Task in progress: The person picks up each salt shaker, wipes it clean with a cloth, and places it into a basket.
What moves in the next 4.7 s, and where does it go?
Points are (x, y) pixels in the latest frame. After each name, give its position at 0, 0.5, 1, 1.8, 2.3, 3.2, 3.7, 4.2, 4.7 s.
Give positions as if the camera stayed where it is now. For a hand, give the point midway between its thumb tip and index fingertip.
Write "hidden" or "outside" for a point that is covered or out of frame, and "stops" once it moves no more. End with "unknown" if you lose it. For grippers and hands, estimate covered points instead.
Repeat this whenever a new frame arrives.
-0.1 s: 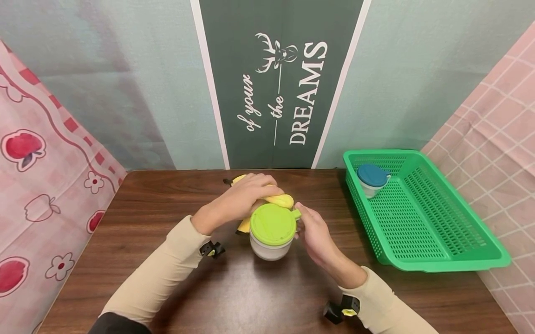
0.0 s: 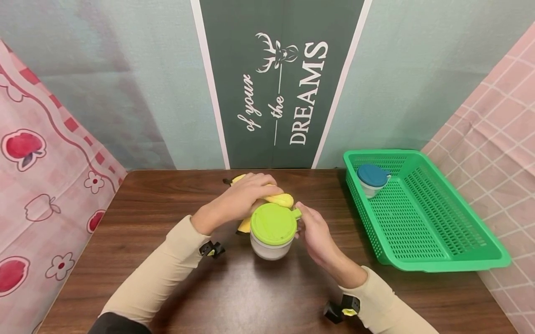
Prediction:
salt shaker with green lid: (273, 231) (276, 228) (281, 226) (287, 220) (289, 216) (286, 218) (284, 221) (282, 225) (279, 230)
yellow cloth: (257, 204) (254, 208) (251, 213) (245, 217) (241, 220) (248, 220) (250, 219) (251, 215) (251, 213)
left hand: (283, 200) (278, 197) (272, 197) (262, 202) (255, 204) (262, 200) (266, 198) (270, 195) (274, 197)
right hand: (301, 213) (307, 212) (312, 211) (319, 207) (321, 205) (318, 206) (315, 208) (311, 209) (308, 213)

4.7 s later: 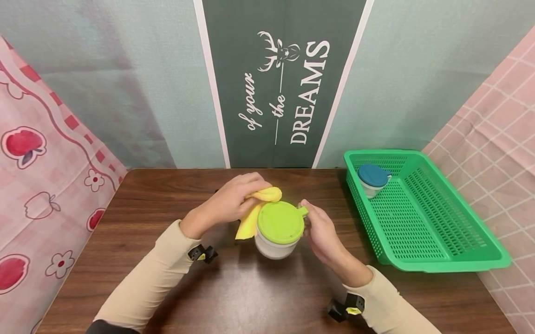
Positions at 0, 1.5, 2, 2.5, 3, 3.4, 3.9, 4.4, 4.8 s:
salt shaker with green lid: (279, 229) (275, 233) (277, 231) (282, 227) (287, 222) (289, 221) (289, 221) (287, 223) (285, 226)
yellow cloth: (252, 212) (258, 205) (254, 209) (252, 212) (248, 216) (243, 221) (242, 223) (246, 221) (248, 218)
left hand: (274, 196) (284, 200) (277, 198) (272, 197) (266, 198) (257, 202) (255, 206) (263, 202) (266, 199)
right hand: (308, 212) (303, 212) (308, 211) (313, 209) (318, 205) (322, 205) (321, 205) (318, 207) (314, 209)

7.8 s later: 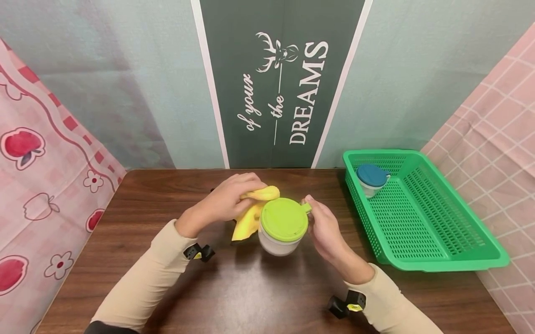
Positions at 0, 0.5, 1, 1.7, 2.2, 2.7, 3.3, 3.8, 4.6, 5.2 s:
yellow cloth: (249, 215) (244, 218) (238, 225) (238, 224) (240, 218) (252, 226) (253, 230) (252, 220) (249, 196) (242, 189)
left hand: (270, 197) (260, 200) (254, 207) (262, 203) (279, 199) (298, 219) (297, 220) (293, 208) (290, 188) (278, 178)

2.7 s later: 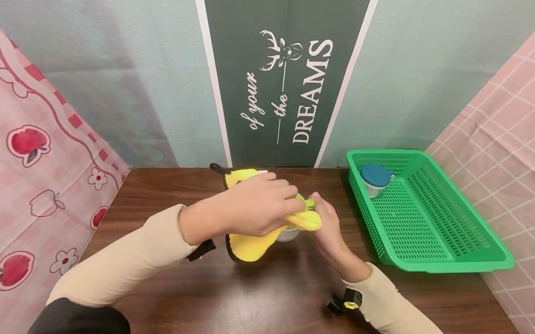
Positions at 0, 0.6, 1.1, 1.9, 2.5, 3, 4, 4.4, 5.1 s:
salt shaker with green lid: (287, 221) (287, 224) (287, 221) (284, 217) (284, 218) (286, 217) (288, 223) (290, 232) (289, 225)
yellow cloth: (255, 225) (256, 229) (255, 219) (252, 196) (245, 188) (241, 188) (255, 223) (257, 228) (257, 221)
left hand: (301, 219) (300, 220) (296, 208) (293, 187) (281, 177) (277, 175) (300, 211) (305, 219) (303, 213)

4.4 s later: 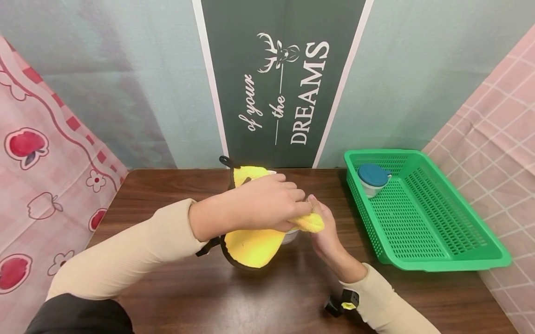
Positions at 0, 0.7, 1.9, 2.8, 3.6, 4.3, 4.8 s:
salt shaker with green lid: (288, 232) (287, 225) (281, 221) (281, 220) (283, 219) (288, 234) (288, 238)
yellow cloth: (256, 228) (255, 221) (249, 195) (237, 187) (236, 201) (254, 229) (258, 233)
left hand: (303, 219) (301, 212) (287, 185) (274, 175) (277, 188) (304, 218) (304, 225)

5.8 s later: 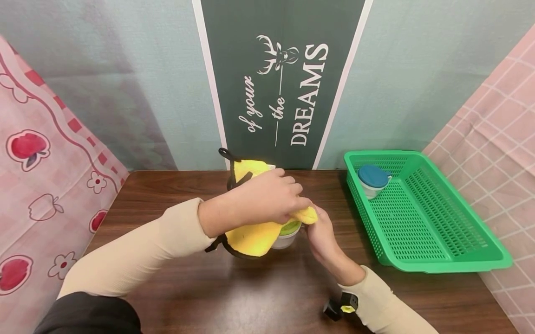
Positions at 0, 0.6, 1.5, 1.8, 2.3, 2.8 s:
yellow cloth: (254, 219) (252, 203) (237, 194) (224, 199) (188, 223) (171, 243)
left hand: (301, 210) (292, 194) (268, 182) (254, 186) (214, 207) (196, 224)
right hand: (305, 208) (306, 206) (311, 211) (314, 211) (315, 212) (318, 213)

